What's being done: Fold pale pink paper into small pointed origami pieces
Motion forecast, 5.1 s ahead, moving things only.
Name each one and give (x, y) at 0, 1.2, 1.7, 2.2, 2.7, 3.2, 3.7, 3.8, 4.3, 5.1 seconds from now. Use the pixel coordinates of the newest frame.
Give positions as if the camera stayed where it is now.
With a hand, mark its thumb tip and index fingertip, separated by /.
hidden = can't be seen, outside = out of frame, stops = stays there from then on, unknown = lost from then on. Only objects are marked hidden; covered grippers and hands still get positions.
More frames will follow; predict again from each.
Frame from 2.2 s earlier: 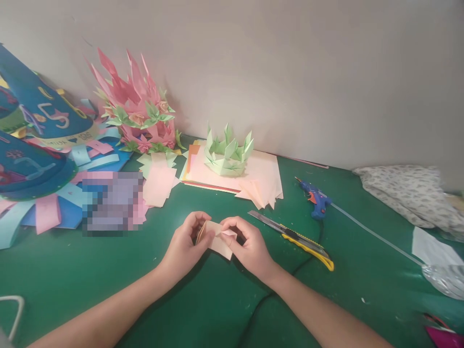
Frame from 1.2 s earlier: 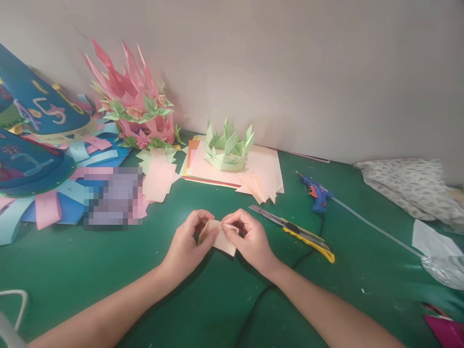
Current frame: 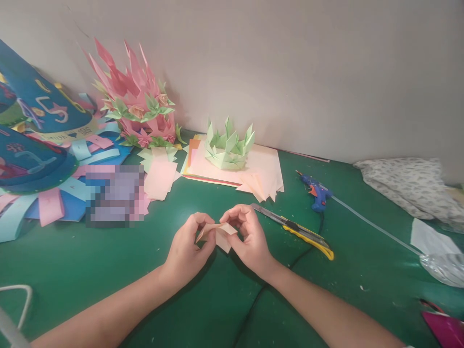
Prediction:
pale pink origami paper: (220, 235) (226, 236) (223, 237) (223, 235) (219, 235) (205, 220) (212, 220) (213, 220) (209, 222) (208, 221)
left hand: (209, 232)/(211, 226) (211, 240)/(216, 238) (212, 235)/(210, 229) (216, 238)/(222, 233) (217, 232)/(215, 222) (208, 212)/(206, 211) (212, 215)/(209, 212) (212, 215)/(210, 212) (211, 214)/(212, 214) (215, 222)/(211, 212)
right hand: (226, 229)/(230, 217) (227, 232)/(236, 223) (231, 231)/(234, 222) (225, 231)/(232, 219) (223, 235)/(227, 215) (229, 230)/(215, 222) (230, 221)/(227, 222) (230, 223)/(226, 228) (224, 236)/(215, 238) (223, 241)/(212, 246)

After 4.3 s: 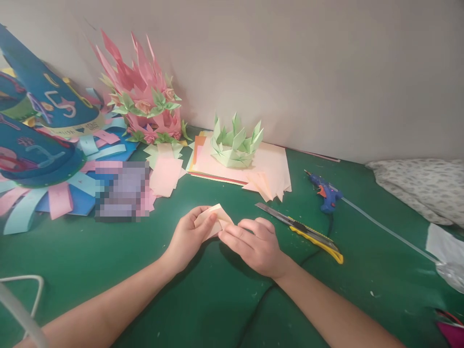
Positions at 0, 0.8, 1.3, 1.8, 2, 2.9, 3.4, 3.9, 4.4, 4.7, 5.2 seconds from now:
pale pink origami paper: (215, 220) (214, 220) (214, 220) (214, 220) (215, 221) (214, 219) (217, 221) (213, 217) (217, 221) (216, 229) (218, 233)
left hand: (217, 213)/(218, 212) (221, 221)/(216, 211) (221, 221)/(217, 211) (221, 222)/(216, 212) (221, 223)/(216, 212) (222, 220)/(215, 209) (224, 222)/(216, 210) (219, 217)/(214, 212) (225, 223)/(217, 212) (224, 225)/(222, 214) (218, 214)/(219, 222)
right hand: (230, 235)/(221, 237) (229, 241)/(218, 245) (228, 240)/(222, 247) (227, 240)/(224, 246) (226, 242)/(222, 247) (229, 226)/(225, 226) (234, 224)/(230, 230) (237, 218)/(230, 220) (229, 221)/(231, 230) (230, 223)/(234, 232) (232, 220)/(234, 227)

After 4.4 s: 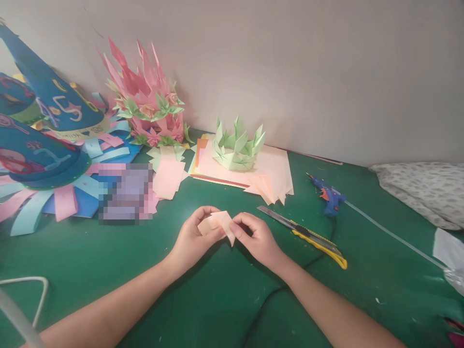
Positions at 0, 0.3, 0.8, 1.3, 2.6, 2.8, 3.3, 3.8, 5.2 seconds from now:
pale pink origami paper: (219, 224) (218, 232) (220, 237) (223, 241) (230, 250) (231, 249) (230, 242) (232, 238) (231, 249)
left hand: (227, 227)/(219, 215) (226, 229)/(224, 218) (220, 218)/(221, 226) (220, 222)/(216, 228) (228, 236)/(218, 245) (229, 235)/(217, 244) (224, 229)/(220, 233) (226, 231)/(219, 231) (224, 229)/(221, 235)
right hand: (231, 225)/(233, 234) (232, 226)/(236, 236) (234, 223)/(236, 230) (233, 225)/(239, 235) (232, 226)/(240, 235) (240, 217)/(246, 230) (237, 227)/(234, 231) (244, 219)/(231, 226) (225, 233)/(225, 234)

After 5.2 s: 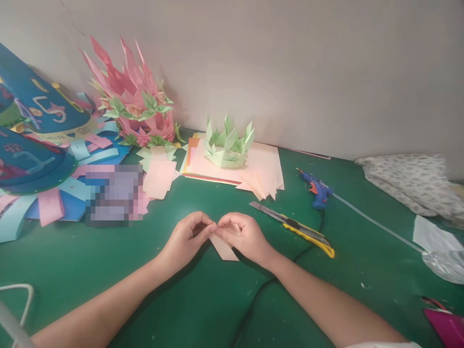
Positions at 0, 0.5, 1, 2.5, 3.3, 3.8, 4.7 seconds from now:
pale pink origami paper: (223, 245) (222, 245) (223, 246) (223, 243) (221, 240) (214, 232) (214, 226)
left hand: (216, 225)/(213, 232) (217, 225)/(211, 232) (215, 222)/(214, 229) (208, 214)/(205, 219) (216, 223)/(214, 230) (208, 214)/(208, 216) (211, 221)/(215, 210)

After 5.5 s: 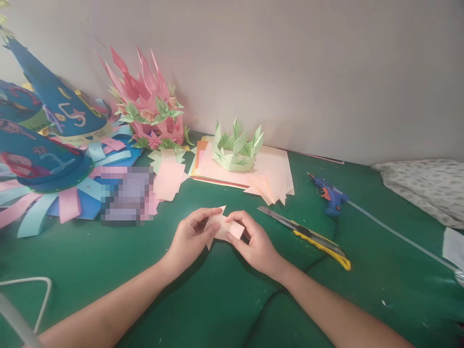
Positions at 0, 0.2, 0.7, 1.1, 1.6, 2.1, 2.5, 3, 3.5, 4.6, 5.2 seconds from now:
pale pink origami paper: (223, 228) (224, 230) (223, 233) (224, 237) (222, 236) (223, 240) (222, 239) (222, 240) (219, 234) (220, 234) (219, 226)
left hand: (219, 223)/(222, 211) (219, 224)/(223, 212) (221, 225)/(225, 213) (217, 222)/(223, 213) (217, 226)/(225, 214) (217, 229)/(228, 218) (217, 230)/(227, 217) (217, 230)/(227, 219) (216, 225)/(213, 203) (220, 231)/(217, 215) (221, 224)/(217, 228)
right hand: (231, 234)/(227, 223) (233, 229)/(228, 224) (231, 229)/(228, 230) (229, 227)/(227, 226) (227, 225)/(226, 226) (228, 226)/(228, 229) (228, 226)/(228, 228) (228, 226)/(228, 229) (225, 225)/(225, 219) (230, 230)/(227, 232) (226, 227)/(231, 215)

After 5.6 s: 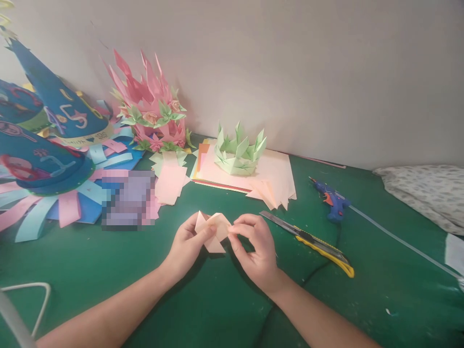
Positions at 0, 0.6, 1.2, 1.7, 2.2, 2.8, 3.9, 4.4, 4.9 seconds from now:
pale pink origami paper: (215, 232) (215, 228) (213, 224) (213, 223) (213, 223) (216, 227) (215, 228) (217, 229) (219, 225)
left hand: (215, 224)/(214, 226) (217, 222)/(218, 219) (216, 218)/(221, 228) (222, 225)/(223, 226) (222, 225)/(224, 225) (221, 229)/(222, 226) (224, 228)/(218, 222) (220, 225)/(216, 219) (218, 226)/(214, 221)
right hand: (234, 236)/(228, 230) (235, 230)/(230, 229) (232, 235)/(221, 238) (232, 236)/(219, 237) (234, 238)/(219, 238) (234, 226)/(226, 227) (228, 227)/(229, 238) (228, 229)/(232, 239) (227, 227)/(229, 236)

